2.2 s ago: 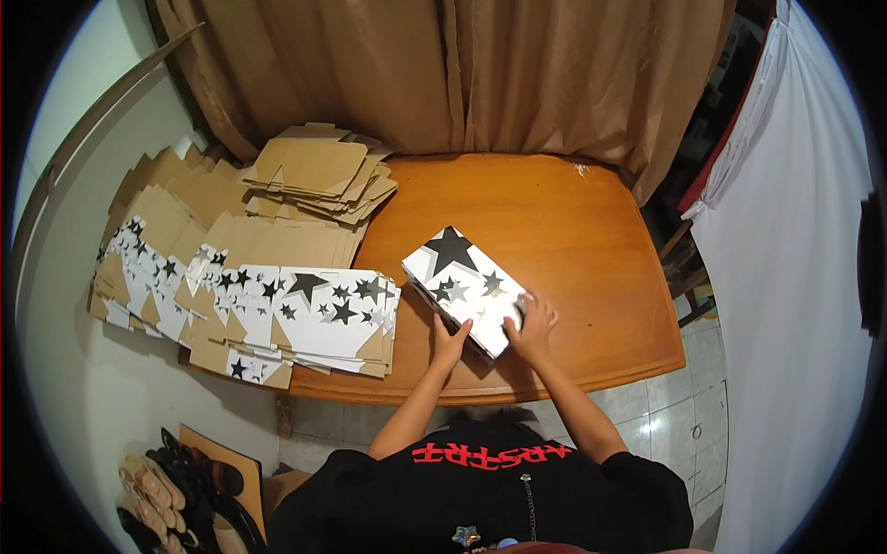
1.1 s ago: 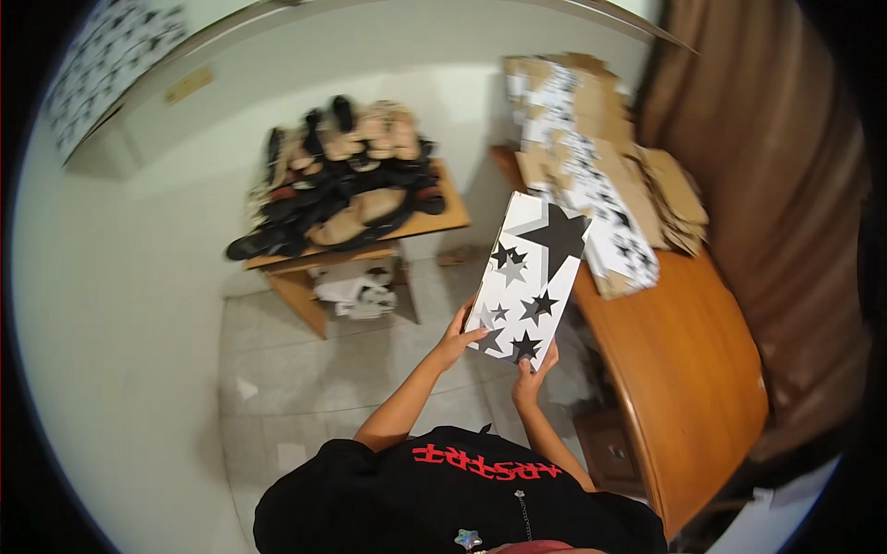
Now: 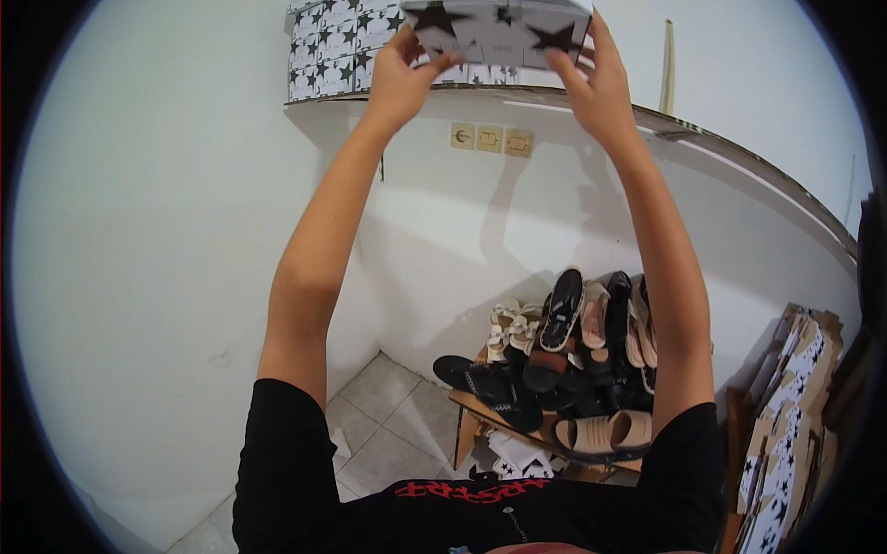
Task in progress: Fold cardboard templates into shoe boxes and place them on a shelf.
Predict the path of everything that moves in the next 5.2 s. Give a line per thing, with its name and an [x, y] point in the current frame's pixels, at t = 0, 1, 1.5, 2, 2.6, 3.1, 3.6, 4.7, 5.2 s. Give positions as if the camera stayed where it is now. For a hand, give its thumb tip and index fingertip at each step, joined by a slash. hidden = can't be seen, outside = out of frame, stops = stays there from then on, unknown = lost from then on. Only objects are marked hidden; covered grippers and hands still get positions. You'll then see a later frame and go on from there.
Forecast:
white shoe box with black stars: [496, 30] [452, 21] [462, 21] hidden hidden hidden hidden hidden hidden
star-patterned foldable cardboard shoe box: [786, 485] [786, 485] [786, 485] [786, 485] [786, 485] [786, 485] [786, 485] [771, 510] [778, 507]
left hand: [458, 59]/[442, 36] outside outside [441, 2]/outside [640, 39]/[636, 20] [742, 512]/[752, 498] outside outside [739, 546]/[756, 542]
right hand: [554, 50]/[579, 7] outside outside outside [647, 112]/[658, 103] [723, 546]/[729, 544] outside outside outside

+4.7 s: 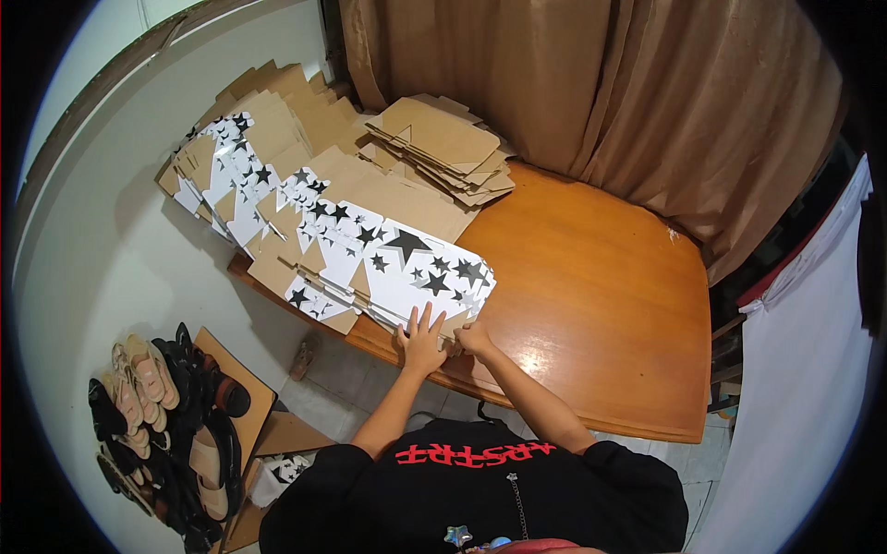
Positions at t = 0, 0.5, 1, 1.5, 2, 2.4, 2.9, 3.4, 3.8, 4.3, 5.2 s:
star-patterned foldable cardboard shoe box: [391, 256] [390, 249] [404, 200] [523, 166] [555, 231] [551, 262] [562, 268] [555, 289] [557, 312] [558, 312] [566, 310]
left hand: [448, 344]/[443, 315] [413, 319]/[423, 293] [370, 220]/[385, 204] [490, 188]/[490, 176] [526, 238]/[526, 235] [517, 267]/[513, 259] [527, 287]/[526, 285] [505, 293]/[494, 275] [487, 278]/[483, 263] [492, 291]/[488, 293] [504, 295]/[494, 297]
right hand: [453, 330]/[456, 338] [449, 314]/[451, 318] [486, 255]/[476, 241] [463, 302]/[516, 273] [572, 326]/[583, 315] [583, 323]/[579, 326] [538, 331]/[565, 306] [604, 348]/[607, 343] [626, 329]/[633, 325] [620, 345]/[664, 324] [623, 340]/[642, 337]

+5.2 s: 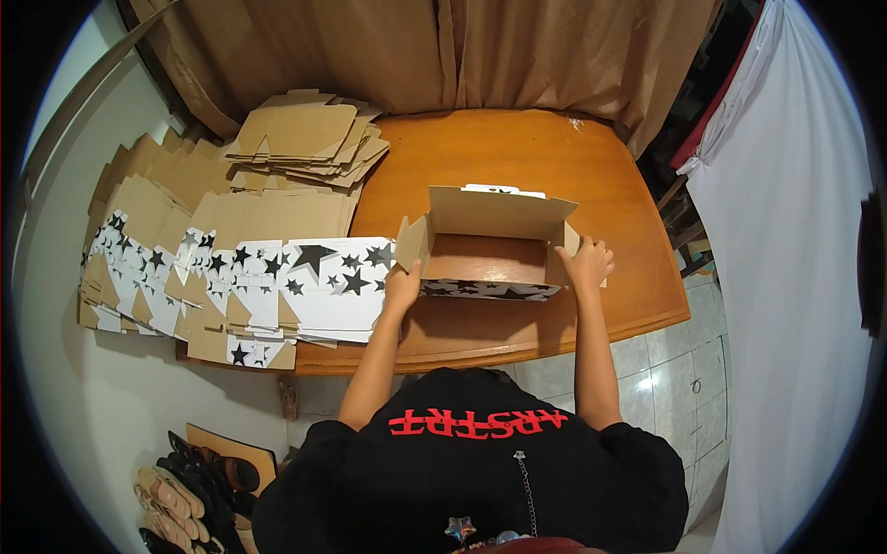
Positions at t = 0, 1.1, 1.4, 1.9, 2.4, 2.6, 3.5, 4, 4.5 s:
left hand: [420, 259]/[413, 263] [410, 252]/[406, 237] [409, 257]/[400, 236] [423, 261]/[407, 214] [464, 297]/[455, 233] [461, 316]/[465, 239] [468, 320]/[470, 250] [427, 256]/[413, 227] [472, 291]/[466, 266]
right hand: [564, 253]/[583, 242] [563, 252]/[554, 259] [551, 257]/[547, 261] [557, 257]/[552, 227] [570, 252]/[583, 236] [611, 253]/[595, 254] [519, 263]/[557, 231] [516, 255]/[558, 232] [515, 254]/[560, 231]

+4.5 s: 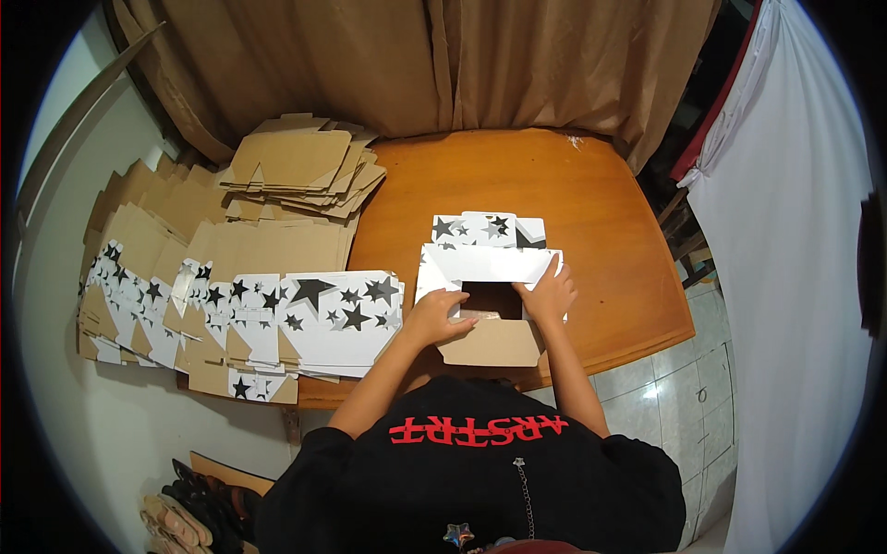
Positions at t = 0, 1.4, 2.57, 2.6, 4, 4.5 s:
star-patterned foldable cardboard shoe box: [488, 291] [488, 283] [485, 284] [484, 285] [482, 256] [493, 271]
left hand: [473, 325]/[466, 299] [460, 292]/[450, 275] [451, 314]/[418, 271] [449, 322]/[417, 276] [509, 322]/[500, 286] [506, 319]/[518, 300]
right hand: [516, 282]/[560, 257] [542, 268]/[548, 259] [511, 293]/[518, 249] [509, 295]/[515, 248] [562, 257]/[559, 249] [572, 270]/[555, 268]

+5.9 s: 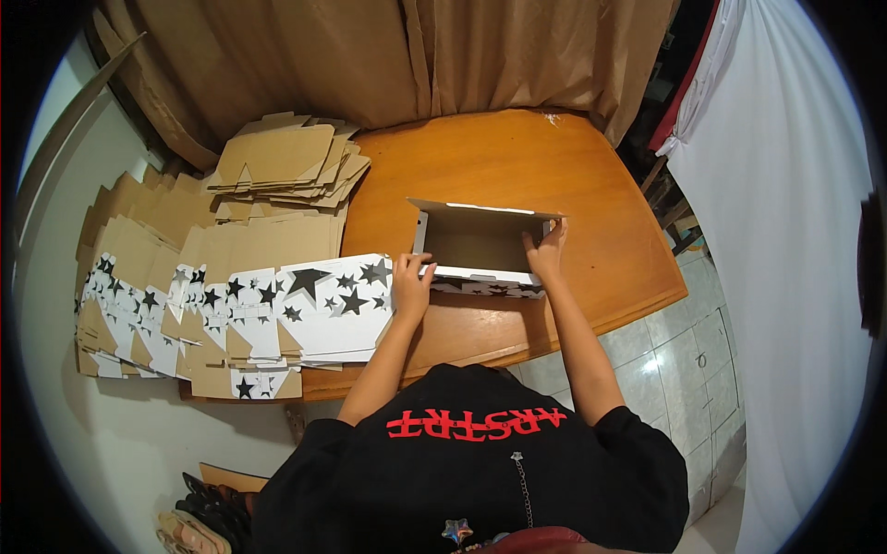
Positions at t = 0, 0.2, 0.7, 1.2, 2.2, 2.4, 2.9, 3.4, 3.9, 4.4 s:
left hand: [432, 268]/[427, 260] [433, 266]/[420, 253] [455, 290]/[443, 279] [467, 304]/[470, 284] [455, 264]/[440, 243] [456, 266]/[444, 247] [457, 264]/[443, 251] [453, 261]/[444, 254] stops
right hand: [528, 232]/[557, 214] [536, 238]/[560, 222] [510, 281]/[529, 260] [506, 275]/[518, 257] [509, 272]/[519, 259] [510, 274]/[519, 260] [485, 280]/[499, 260] [486, 272]/[495, 262] [485, 275]/[486, 275] [484, 273]/[492, 266]

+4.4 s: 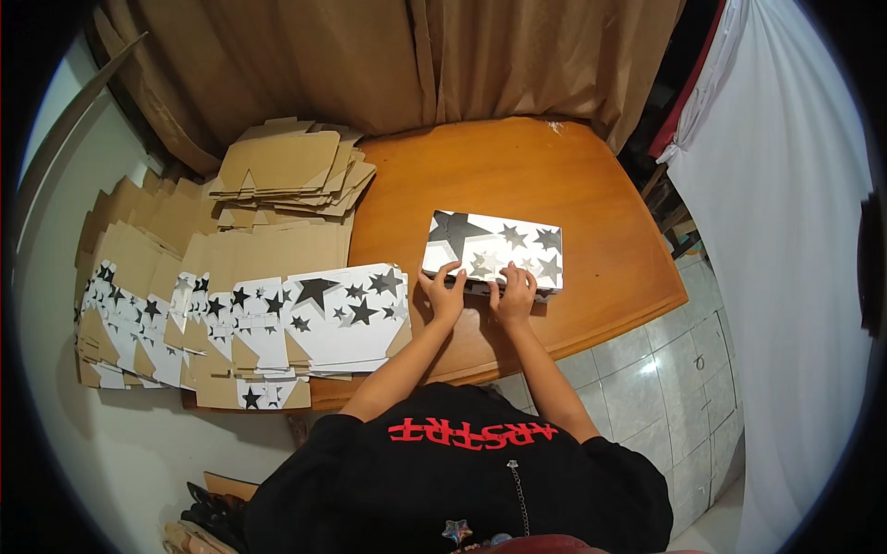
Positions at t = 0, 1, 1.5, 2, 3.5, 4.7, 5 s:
star-patterned foldable cardboard shoe box: [492, 251] [478, 258] [420, 337] outside hidden hidden hidden
left hand: [463, 273]/[457, 266] [509, 316]/[472, 307] [446, 411]/[410, 396] outside unknown
right hand: [494, 282]/[501, 275] [534, 280]/[541, 262] [499, 384]/[498, 349] outside unknown

